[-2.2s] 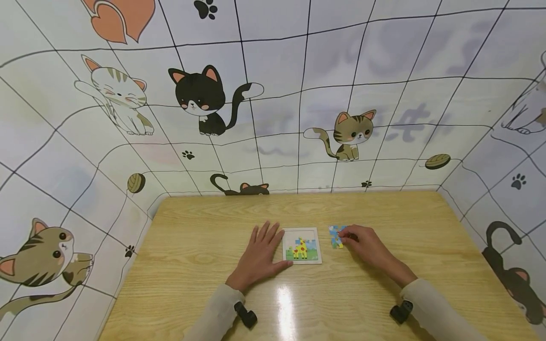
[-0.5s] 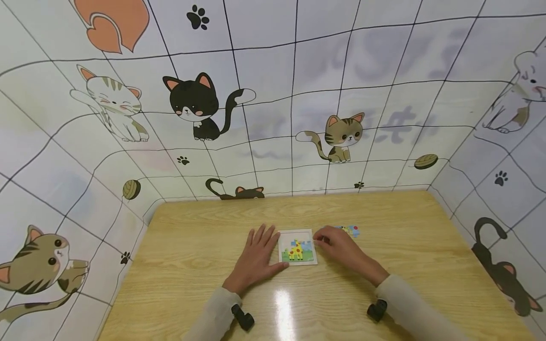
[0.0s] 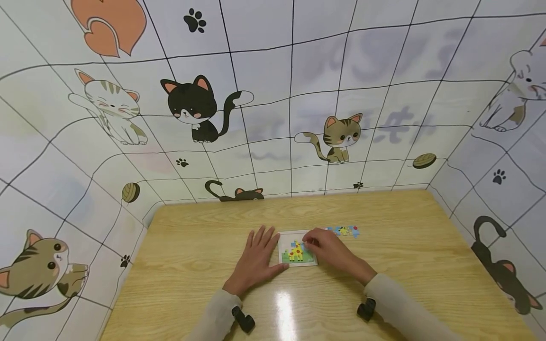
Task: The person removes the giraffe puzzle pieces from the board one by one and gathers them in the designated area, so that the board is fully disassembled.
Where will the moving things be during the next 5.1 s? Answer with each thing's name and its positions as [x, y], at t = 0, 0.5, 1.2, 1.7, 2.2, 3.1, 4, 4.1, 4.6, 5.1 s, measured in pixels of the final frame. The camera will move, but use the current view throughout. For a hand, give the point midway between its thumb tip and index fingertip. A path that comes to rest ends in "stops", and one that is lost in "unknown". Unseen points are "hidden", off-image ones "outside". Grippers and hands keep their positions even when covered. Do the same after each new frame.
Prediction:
yellow giraffe body puzzle piece: [297, 248] [297, 248] [297, 248] [296, 247] [297, 247] [298, 245] [327, 240] [330, 240] [341, 242] [347, 243]
right hand: [307, 244] [303, 247] [300, 247] [300, 247] [300, 245] [303, 242] [333, 232] [336, 232] [348, 233] [352, 235]

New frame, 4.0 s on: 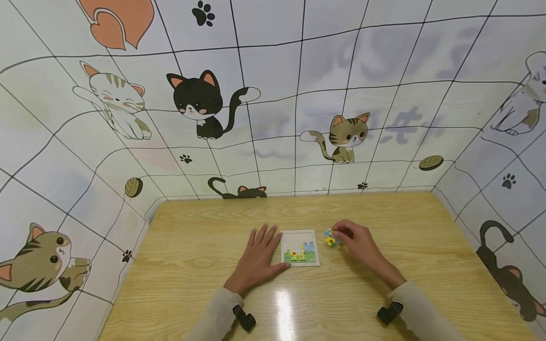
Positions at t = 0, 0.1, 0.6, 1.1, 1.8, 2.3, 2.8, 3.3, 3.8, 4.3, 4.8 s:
yellow giraffe body puzzle piece: [330, 241] [333, 241] [345, 243] stops
right hand: [336, 233] [340, 233] [351, 234] [356, 236] [354, 238] [353, 238] [351, 238] [342, 239] [331, 240] [321, 243] [315, 247]

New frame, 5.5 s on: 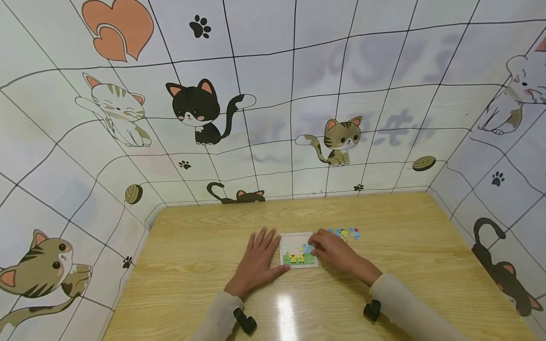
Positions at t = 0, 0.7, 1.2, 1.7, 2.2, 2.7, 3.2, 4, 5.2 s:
light blue sky puzzle piece: [307, 249] [306, 248] [311, 245] [325, 240] [338, 237] [352, 240] [358, 241] stops
right hand: [314, 249] [314, 246] [318, 244] [330, 239] [344, 236] [357, 236] [364, 238] stops

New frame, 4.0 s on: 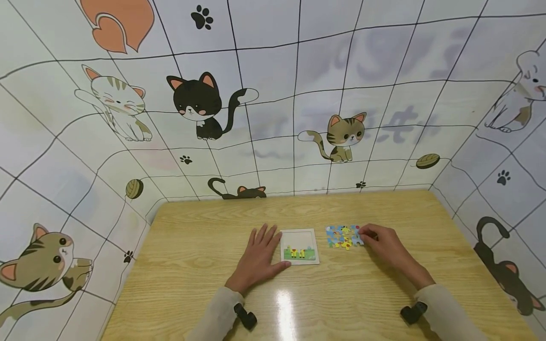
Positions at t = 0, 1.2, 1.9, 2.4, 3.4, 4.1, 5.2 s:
right hand: [363, 236] [366, 236] [343, 239] [323, 240] [300, 250] [295, 253] [294, 253]

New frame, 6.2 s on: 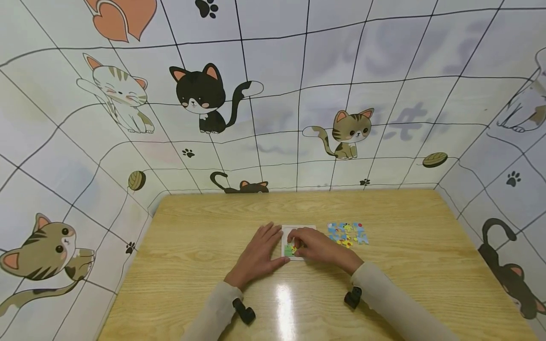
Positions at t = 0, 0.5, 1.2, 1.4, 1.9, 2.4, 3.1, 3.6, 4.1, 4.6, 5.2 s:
green grass corner puzzle piece: [289, 250] [290, 250] [312, 241] [325, 240] [337, 245] [338, 253] stops
right hand: [294, 249] [295, 245] [320, 235] [331, 235] [345, 241] [341, 246] [340, 247] [334, 246] [316, 246] [307, 249] [304, 251]

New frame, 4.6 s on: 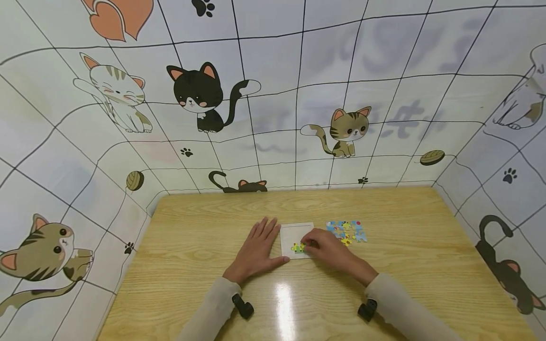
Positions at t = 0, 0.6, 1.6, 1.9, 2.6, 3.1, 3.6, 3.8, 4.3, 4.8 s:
giraffe legs puzzle piece: [299, 248] [298, 248] [297, 250] [298, 248] [315, 239] [339, 238] [352, 246] [350, 248] stops
right hand: [306, 247] [303, 250] [303, 248] [304, 247] [323, 240] [348, 238] [361, 243] [359, 245] [356, 248] [354, 248]

